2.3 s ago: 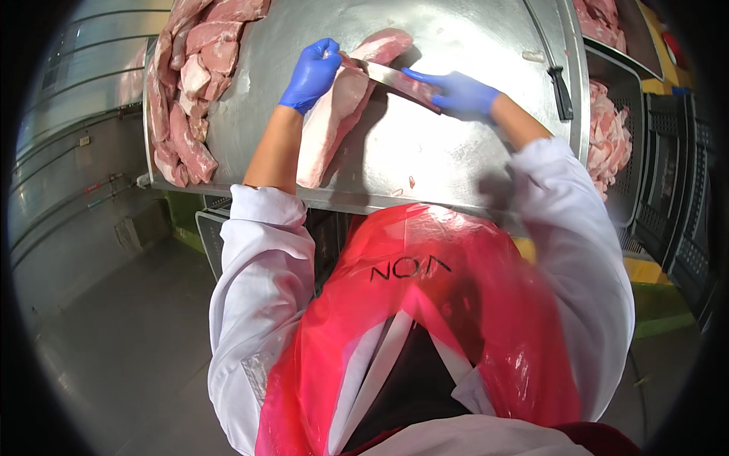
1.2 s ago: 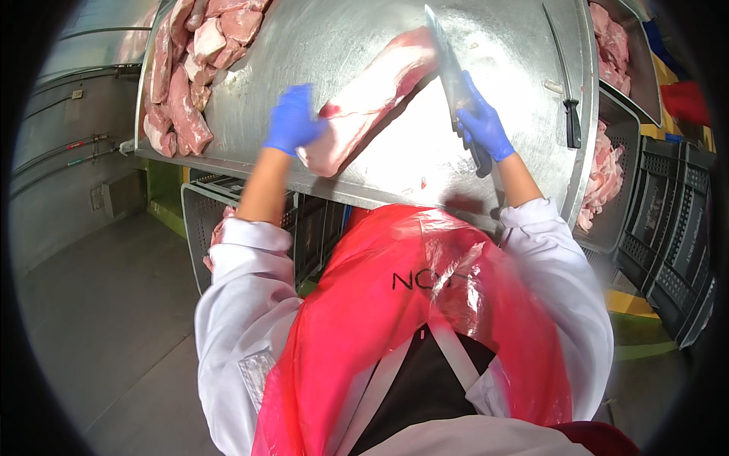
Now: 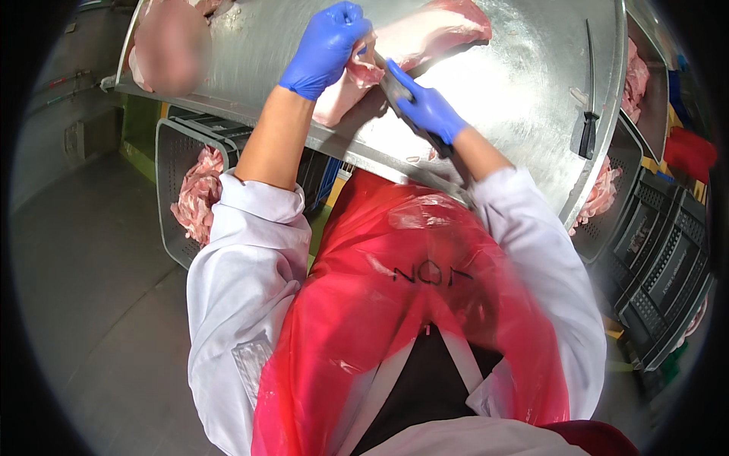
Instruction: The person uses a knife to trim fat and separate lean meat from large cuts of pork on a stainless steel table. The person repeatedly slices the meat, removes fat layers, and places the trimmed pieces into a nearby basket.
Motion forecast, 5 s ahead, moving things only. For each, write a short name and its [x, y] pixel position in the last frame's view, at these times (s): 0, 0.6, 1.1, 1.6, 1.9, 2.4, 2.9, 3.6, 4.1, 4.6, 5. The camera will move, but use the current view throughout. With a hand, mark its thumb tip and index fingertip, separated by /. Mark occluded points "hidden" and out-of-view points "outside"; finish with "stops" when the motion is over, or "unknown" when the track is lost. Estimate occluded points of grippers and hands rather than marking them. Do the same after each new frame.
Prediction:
large black-handled knife: [401, 100] [372, 123] [330, 90] [367, 75] [489, 85] [469, 62] [481, 41] [464, 60] [527, 122] [459, 50] [457, 64]
long pork loin: [393, 55] [400, 51] [398, 41] [398, 47] [415, 47] [399, 41] [405, 42] [410, 51] [399, 52] [411, 52] [411, 47]
narrow strip of pork fat: [363, 57] [315, 64] [275, 64] [669, 148] hidden hidden hidden hidden hidden hidden hidden
broad strip of pork fat: hidden hidden hidden hidden hidden hidden hidden hidden hidden [448, 21] [426, 5]
left hand: [367, 25]/[357, 31] outside outside [654, 298]/[674, 260] [434, 69]/[426, 19] [378, 68]/[373, 17] [381, 71]/[383, 19] [380, 74]/[390, 25] [465, 54]/[456, 38] [460, 25]/[445, 29] [435, 10]/[427, 9]
right hand: [398, 101]/[392, 64] [375, 127]/[368, 88] [345, 110]/[331, 73] [402, 135]/[403, 91] [483, 96]/[505, 71] [464, 67]/[487, 44] [474, 43]/[495, 25] [457, 66]/[478, 44] [518, 143]/[542, 118] [457, 62]/[463, 29] [459, 70]/[454, 34]

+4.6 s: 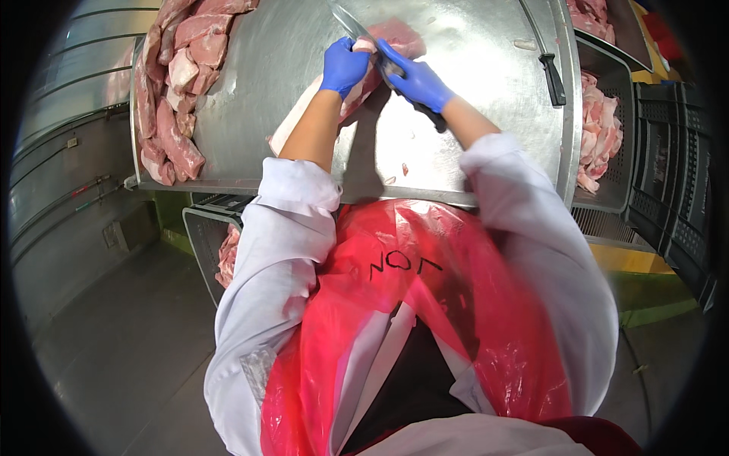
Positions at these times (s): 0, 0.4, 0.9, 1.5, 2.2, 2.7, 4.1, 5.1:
large black-handled knife: [387, 66] [390, 80] [390, 102] [360, 125] [346, 137] [317, 123] [316, 175] [547, 180]
long pork loin: [349, 89] [348, 85] [346, 88] [342, 86] [334, 93] [330, 91] stops
broad strip of pork fat: [363, 46] [339, 42] [333, 53] [297, 73] [263, 93] [246, 113] [119, 134] [445, 97]
left hand: [373, 45]/[367, 54] [347, 43]/[343, 44] [331, 44]/[331, 39] [279, 46]/[281, 38] [239, 50]/[240, 44] [206, 53]/[205, 52] unknown
right hand: [390, 78]/[382, 45] [394, 84]/[375, 54] [397, 108]/[377, 82] [367, 131]/[344, 101] [352, 136]/[333, 112] [328, 133]/[311, 109] [342, 179]/[317, 149] [546, 201]/[552, 177]

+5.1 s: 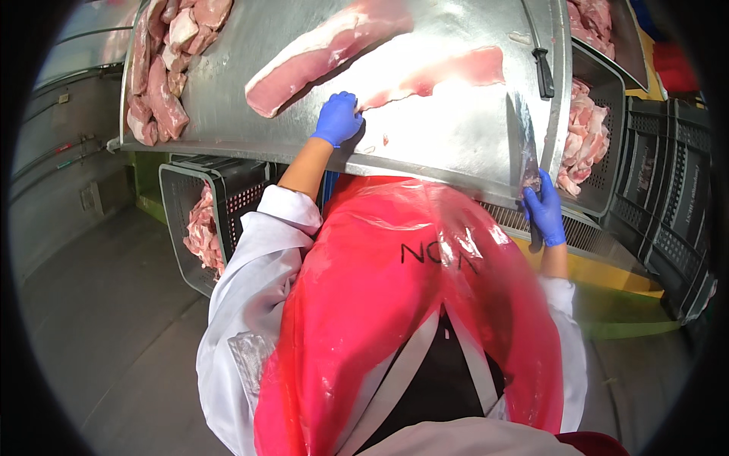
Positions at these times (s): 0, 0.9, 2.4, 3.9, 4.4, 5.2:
large black-handled knife: [529, 169] [513, 164] [406, 63] [389, 85] [366, 96] [325, 128]
long pork loin: [326, 54] [322, 49] [361, 66] [358, 70] [349, 73] [308, 83]
thin pale strip of pork fat: hidden hidden [353, 47] [361, 41] [332, 53] [242, 77]
left hand: [359, 110]/[354, 105] [326, 66]/[302, 33] [330, 98]/[315, 58] [364, 30]/[360, 27] [335, 18]/[335, 21] [222, 20]/[225, 19]
right hand: [527, 189]/[534, 167] [506, 182]/[513, 159] [407, 79]/[414, 47] [390, 86]/[381, 55] [371, 105]/[362, 70] [329, 130]/[316, 102]

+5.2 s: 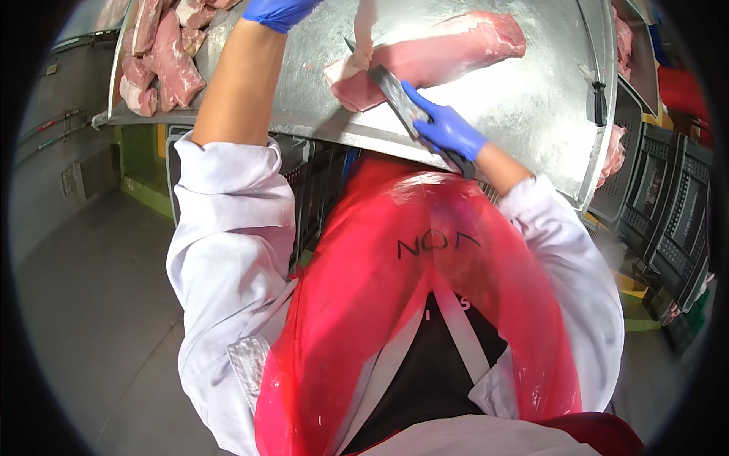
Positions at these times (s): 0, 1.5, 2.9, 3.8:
large black-handled knife: [407, 111] [510, 60] [498, 65] [460, 118]
long pork loin: [424, 59] [433, 68] [447, 66] [433, 61]
thin pink pork trimming: hidden hidden [460, 16] [403, 9]
left hand: outside [405, 109]/[383, 69] [468, 5]/[460, 10] outside
right hand: [413, 114]/[398, 81] [508, 61]/[507, 35] [505, 69]/[485, 36] [474, 130]/[454, 95]

